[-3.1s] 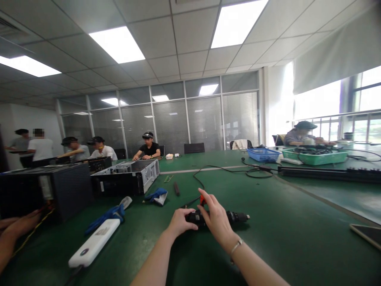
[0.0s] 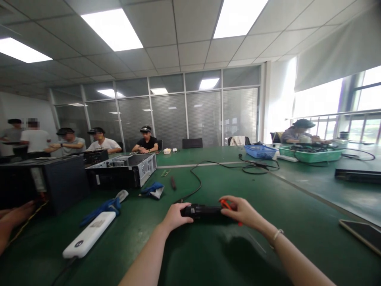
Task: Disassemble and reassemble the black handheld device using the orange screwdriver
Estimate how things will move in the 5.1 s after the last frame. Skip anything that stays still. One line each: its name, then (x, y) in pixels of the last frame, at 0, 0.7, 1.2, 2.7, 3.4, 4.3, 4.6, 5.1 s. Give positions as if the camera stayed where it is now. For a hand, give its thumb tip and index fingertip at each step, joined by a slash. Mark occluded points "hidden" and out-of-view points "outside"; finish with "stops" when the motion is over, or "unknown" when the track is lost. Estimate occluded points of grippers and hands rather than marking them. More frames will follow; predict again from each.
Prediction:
orange-handled screwdriver: (232, 213) (226, 262) (228, 272) (203, 242) (204, 241) (202, 238) stops
black corded handheld device: (211, 212) (215, 211) (248, 197) (300, 199) (306, 202) stops
black device casing cover: (206, 209) (209, 208) (242, 192) (292, 192) (270, 195) (264, 194) (249, 195) (214, 201)
left hand: (193, 221)/(194, 206) (197, 218)/(195, 199) outside/(241, 268) (208, 253)/(206, 244) (207, 251)/(206, 243) (195, 215)/(195, 219) (186, 207)/(187, 207) (203, 242)/(203, 238)
right hand: (225, 209)/(222, 201) (220, 215)/(215, 202) (250, 200)/(250, 192) (301, 197)/(305, 197) (279, 203)/(283, 199) (274, 204)/(274, 200) (255, 204)/(255, 198) (230, 209)/(222, 200)

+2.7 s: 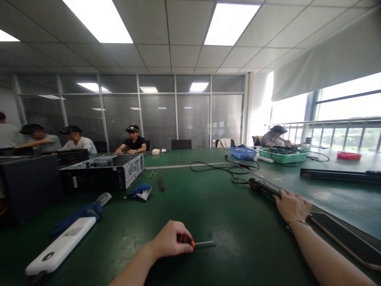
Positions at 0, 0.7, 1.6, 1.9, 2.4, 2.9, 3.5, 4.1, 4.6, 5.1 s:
orange-handled screwdriver: (190, 244) (191, 243) (189, 240) (189, 240) (190, 240) (189, 242) (189, 242) (198, 186) (192, 202) (191, 202)
black device casing cover: (270, 191) (251, 194) (246, 193) (234, 195) (202, 202) (194, 216) (190, 220) (192, 222) stops
left hand: (195, 254)/(193, 245) (194, 252)/(193, 244) (183, 216)/(183, 221) (174, 209)/(175, 209) (191, 244)/(190, 239) (179, 221)/(181, 211) (180, 230)/(182, 216) (182, 231)/(184, 219) stops
right hand: (277, 195)/(280, 195) (259, 201)/(262, 198) (255, 202)/(255, 199) (239, 203)/(238, 198) (217, 209)/(209, 201) (215, 217)/(204, 210) (200, 231)/(197, 225) (198, 191)/(199, 182) (191, 209)/(190, 197) (191, 210)/(189, 200)

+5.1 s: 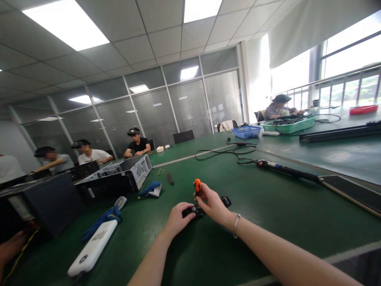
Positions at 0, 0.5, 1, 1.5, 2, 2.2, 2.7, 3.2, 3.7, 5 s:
orange-handled screwdriver: (198, 191) (201, 225) (210, 242) stops
black corded handheld device: (287, 171) (287, 171) (287, 171) (271, 173) (206, 192) (206, 197) (207, 198) (213, 197) (209, 200) (206, 200)
black device casing cover: (204, 209) (205, 206) (206, 207) (207, 209) (207, 211) (207, 212) (208, 213) (207, 208) (202, 196) (201, 197)
left hand: (195, 216)/(195, 207) (196, 220)/(196, 209) (195, 219)/(195, 208) (196, 221)/(196, 209) (197, 223)/(197, 210) (198, 225)/(197, 210) (199, 227)/(197, 210) (196, 219)/(195, 205) (191, 208)/(188, 197) (189, 208)/(188, 194)
right hand: (198, 199)/(194, 189) (206, 229)/(196, 227) (242, 175)/(243, 168) (273, 176)/(274, 175) (217, 195)/(211, 186) (217, 199)/(210, 191) (219, 197)/(212, 192) (219, 189)/(216, 188) (216, 198)/(210, 188) (215, 198)/(211, 191)

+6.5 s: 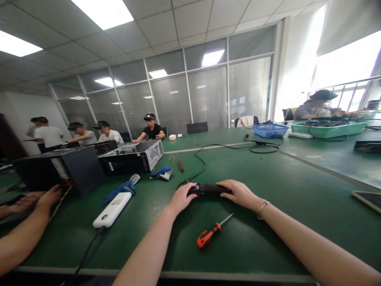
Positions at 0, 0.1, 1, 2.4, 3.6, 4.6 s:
left hand: (196, 196)/(198, 185) (196, 195)/(198, 185) (199, 203)/(202, 189) (202, 199)/(204, 186) stops

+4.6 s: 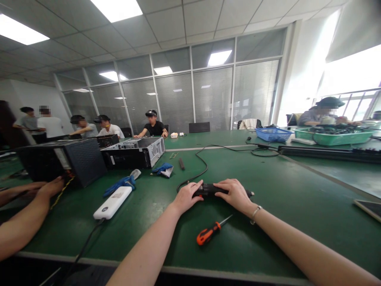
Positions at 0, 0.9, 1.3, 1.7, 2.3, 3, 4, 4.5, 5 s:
orange-handled screwdriver: (215, 228) (215, 228) (215, 228) (215, 228) (215, 228) (212, 228) (210, 185) (206, 189) (204, 187)
black device casing cover: (211, 188) (211, 189) (211, 189) (211, 189) (213, 189) (215, 191) (200, 192) stops
left hand: (203, 200)/(203, 181) (203, 200)/(203, 183) (204, 200)/(203, 182) (200, 192)/(203, 183) (200, 191)/(203, 186) (201, 198)/(205, 188) stops
right hand: (216, 193)/(213, 186) (217, 194)/(214, 187) (217, 194)/(214, 186) (217, 194)/(214, 186) (217, 194)/(213, 186) (210, 236)/(203, 225) (211, 190)/(207, 174) (207, 192)/(201, 180) (209, 191)/(202, 176)

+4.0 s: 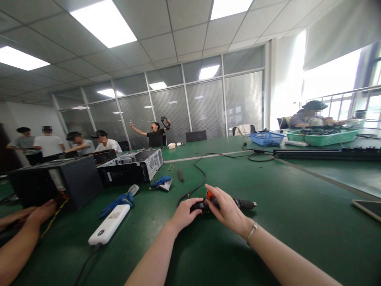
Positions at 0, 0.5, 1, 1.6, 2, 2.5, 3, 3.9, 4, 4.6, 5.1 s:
right hand: (211, 202)/(206, 186) (207, 204)/(199, 192) (208, 203)/(200, 188) stops

